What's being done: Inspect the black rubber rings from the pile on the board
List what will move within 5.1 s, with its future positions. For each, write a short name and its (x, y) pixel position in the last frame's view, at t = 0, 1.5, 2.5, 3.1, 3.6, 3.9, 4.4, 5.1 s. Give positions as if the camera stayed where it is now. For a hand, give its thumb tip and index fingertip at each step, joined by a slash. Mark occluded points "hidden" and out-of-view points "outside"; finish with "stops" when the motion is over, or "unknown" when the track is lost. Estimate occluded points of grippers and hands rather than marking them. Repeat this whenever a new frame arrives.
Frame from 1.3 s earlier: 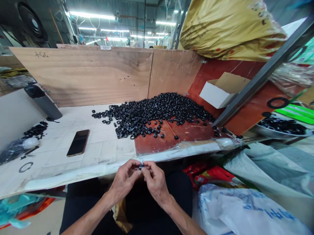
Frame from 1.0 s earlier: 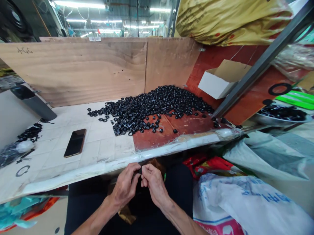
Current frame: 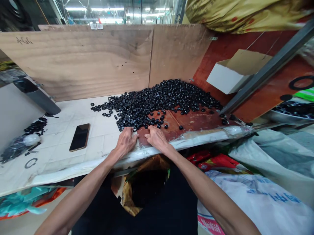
small black rubber ring: hidden (141, 126) (141, 128) (139, 127) (137, 126) (136, 127) (144, 134) (143, 157)
left hand: (137, 134)/(135, 130) (143, 129)/(141, 124) (140, 131)/(141, 127) (139, 130)/(140, 126) (137, 130)/(137, 126) (137, 130)/(138, 128) (143, 136)/(145, 133) (141, 161)/(144, 154)
right hand: (147, 134)/(148, 131) (143, 127)/(142, 124) (143, 124)/(144, 133) (142, 126)/(140, 126) (140, 128)/(140, 130) (139, 127)/(139, 129) (145, 132)/(145, 134) (145, 156)/(145, 160)

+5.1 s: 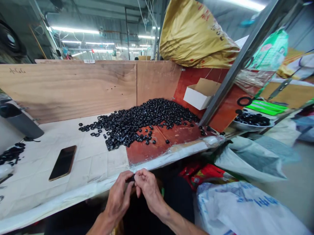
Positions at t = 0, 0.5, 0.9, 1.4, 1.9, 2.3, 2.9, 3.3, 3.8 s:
handful of black rubber rings: hidden (126, 139) (127, 144) (129, 149) (127, 145) stops
small black rubber ring: hidden hidden hidden hidden (139, 155) (139, 154) (139, 153) (131, 153) (130, 155)
left hand: (131, 183)/(134, 175) (116, 154)/(107, 143) (129, 157)/(121, 140) (128, 160)/(126, 154) (130, 159)/(132, 154) (130, 158)/(131, 157) (128, 159)/(129, 154) stops
right hand: (135, 176)/(134, 182) (151, 143)/(157, 135) (132, 149)/(134, 138) (137, 150)/(137, 147) (138, 157)/(138, 157) (137, 158)/(135, 156) (136, 157)/(135, 153) (132, 156)/(130, 152) (131, 157)/(131, 155)

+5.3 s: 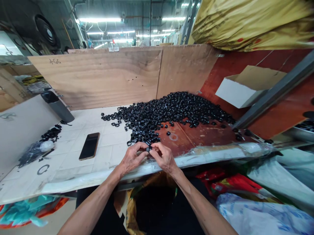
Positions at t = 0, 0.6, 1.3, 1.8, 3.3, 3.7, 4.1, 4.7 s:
small black rubber ring: (148, 149) (148, 173) (151, 191) hidden hidden hidden hidden hidden
small black rubber ring: hidden hidden hidden hidden (147, 147) (139, 150) stops
left hand: (147, 153)/(149, 150) (148, 178)/(148, 174) (151, 193)/(151, 187) (148, 208)/(158, 202) (138, 152)/(137, 148) (141, 153)/(140, 148) stops
right hand: (152, 150)/(152, 152) (152, 177)/(150, 178) (154, 188)/(153, 191) (154, 191)/(156, 200) (148, 149)/(146, 147) (141, 151)/(142, 151) stops

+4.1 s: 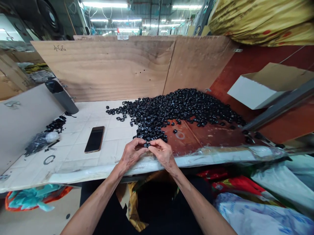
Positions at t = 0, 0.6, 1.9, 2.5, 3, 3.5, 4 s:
small black rubber ring: (147, 145) (148, 146) (147, 145) (149, 157) hidden hidden hidden
left hand: (148, 149)/(146, 144) (147, 150)/(147, 146) (147, 150)/(146, 145) (148, 161)/(148, 157) (146, 145)/(147, 142) (146, 148)/(149, 141) (152, 148)/(150, 149)
right hand: (150, 147)/(150, 146) (149, 148)/(149, 146) (152, 145)/(152, 154) (152, 160)/(151, 161) (162, 143)/(159, 140) (159, 144)/(158, 142) (155, 145)/(154, 140)

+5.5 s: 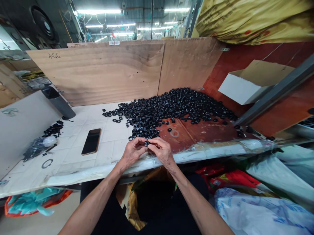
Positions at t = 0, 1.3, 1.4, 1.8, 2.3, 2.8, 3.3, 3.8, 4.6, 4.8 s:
small black rubber ring: (146, 144) (146, 145) (146, 151) (150, 167) hidden hidden hidden hidden hidden hidden
left hand: (149, 148)/(147, 143) (147, 149)/(147, 146) (148, 154)/(149, 150) (147, 173)/(151, 168) (147, 143)/(151, 140) (146, 146)/(149, 142) (151, 147)/(150, 142) (154, 144)/(152, 140) stops
right hand: (150, 145)/(148, 142) (149, 146)/(148, 147) (149, 149)/(150, 152) (152, 169)/(152, 169) (154, 143)/(153, 139) (153, 146)/(153, 145) (155, 143)/(154, 140) stops

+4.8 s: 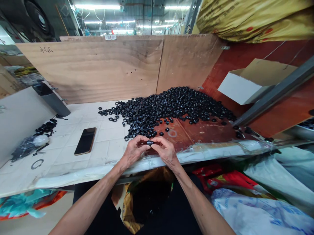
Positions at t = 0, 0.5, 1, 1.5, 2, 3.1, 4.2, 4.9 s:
right hand: (153, 144)/(151, 142) (152, 142)/(153, 148) (154, 143)/(153, 140) (152, 144)/(153, 142) (156, 143)/(156, 142) (152, 144)/(152, 145) (154, 143)/(154, 151) (154, 151)/(152, 150)

